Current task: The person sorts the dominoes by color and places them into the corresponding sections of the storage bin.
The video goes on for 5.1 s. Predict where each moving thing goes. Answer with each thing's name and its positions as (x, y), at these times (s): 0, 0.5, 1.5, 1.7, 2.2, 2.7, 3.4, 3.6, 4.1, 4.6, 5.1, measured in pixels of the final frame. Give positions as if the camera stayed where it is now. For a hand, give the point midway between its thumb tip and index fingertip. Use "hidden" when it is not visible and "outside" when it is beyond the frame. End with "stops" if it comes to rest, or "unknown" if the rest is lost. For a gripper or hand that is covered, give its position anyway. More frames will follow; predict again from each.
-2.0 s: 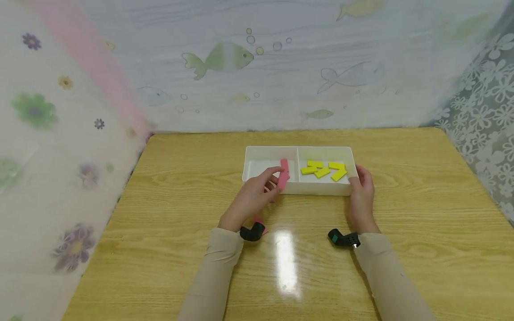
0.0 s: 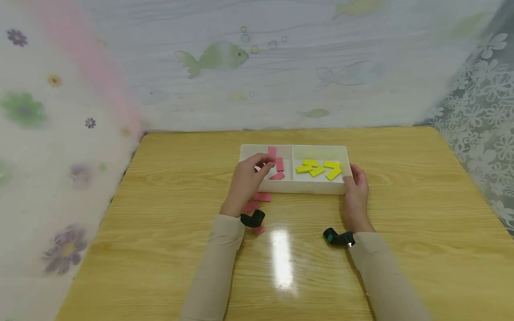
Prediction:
pink domino: (272, 154) (273, 157) (273, 164) stops
left hand: (273, 163) (270, 165) (270, 175) (268, 176) (275, 170) (275, 167) (264, 159) (259, 159) (268, 160) (259, 167) (263, 182)

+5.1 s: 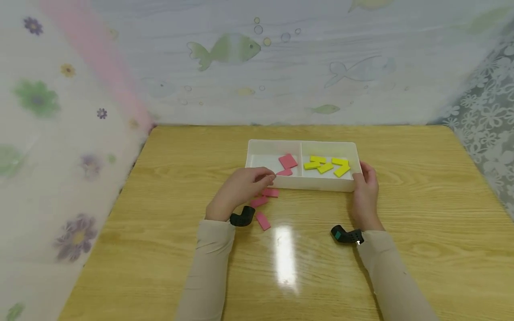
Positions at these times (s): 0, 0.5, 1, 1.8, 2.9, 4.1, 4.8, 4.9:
pink domino: (258, 202) (258, 202) (258, 202) (266, 203) hidden (255, 184) (261, 182) (261, 181)
left hand: (272, 178) (267, 188) (261, 195) (263, 201) (259, 198) (258, 181) (256, 178) (255, 177)

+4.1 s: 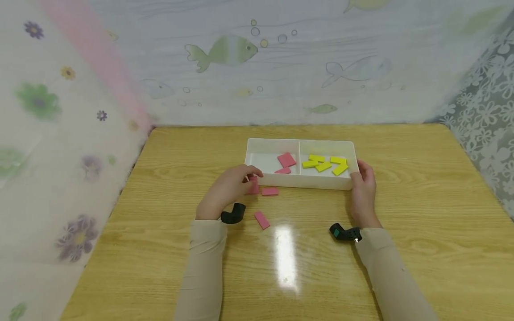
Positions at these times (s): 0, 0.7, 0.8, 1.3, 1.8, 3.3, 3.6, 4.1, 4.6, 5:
pink domino: (254, 184) (260, 181) (259, 181) (259, 179) (259, 175) (261, 171) (262, 173) (262, 171) (264, 164) (265, 163)
left hand: (257, 181) (254, 178) (254, 177) (255, 179) (257, 176) (257, 170) (257, 174) (259, 173) (262, 169) (263, 170)

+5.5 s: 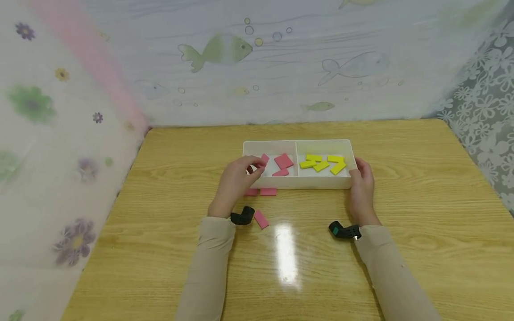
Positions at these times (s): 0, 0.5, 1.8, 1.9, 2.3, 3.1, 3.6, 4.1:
pink domino: (263, 161) (266, 161) (272, 167) (272, 167) (271, 171) (268, 172) stops
left hand: (263, 168) (266, 169) (273, 174) (271, 177) (269, 179) (275, 176) (259, 159) (244, 153)

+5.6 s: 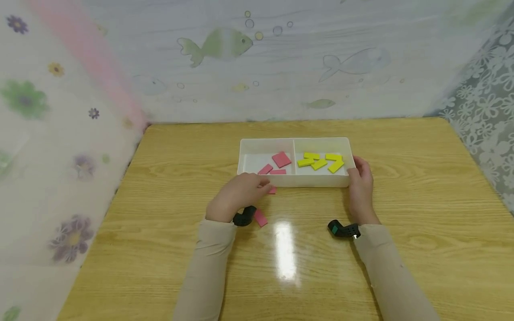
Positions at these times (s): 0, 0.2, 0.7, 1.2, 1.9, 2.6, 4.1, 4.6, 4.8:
pink domino: (271, 191) (271, 191) (272, 191) (277, 194) (284, 199) (294, 204) (284, 187) (283, 182) (282, 177)
left hand: (264, 191) (267, 192) (272, 192) (273, 193) (276, 201) (289, 205) (287, 187) (285, 184) (282, 179)

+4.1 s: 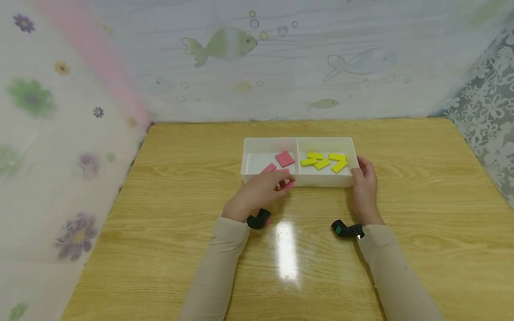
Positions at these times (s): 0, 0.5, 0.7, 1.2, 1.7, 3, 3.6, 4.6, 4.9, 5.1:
pink domino: (288, 186) (287, 182) (286, 177) (275, 171) (269, 168) (264, 155) (260, 152) (271, 150) stops
left hand: (291, 187) (288, 183) (285, 179) (275, 177) (272, 174) (266, 164) (262, 159) (269, 159) stops

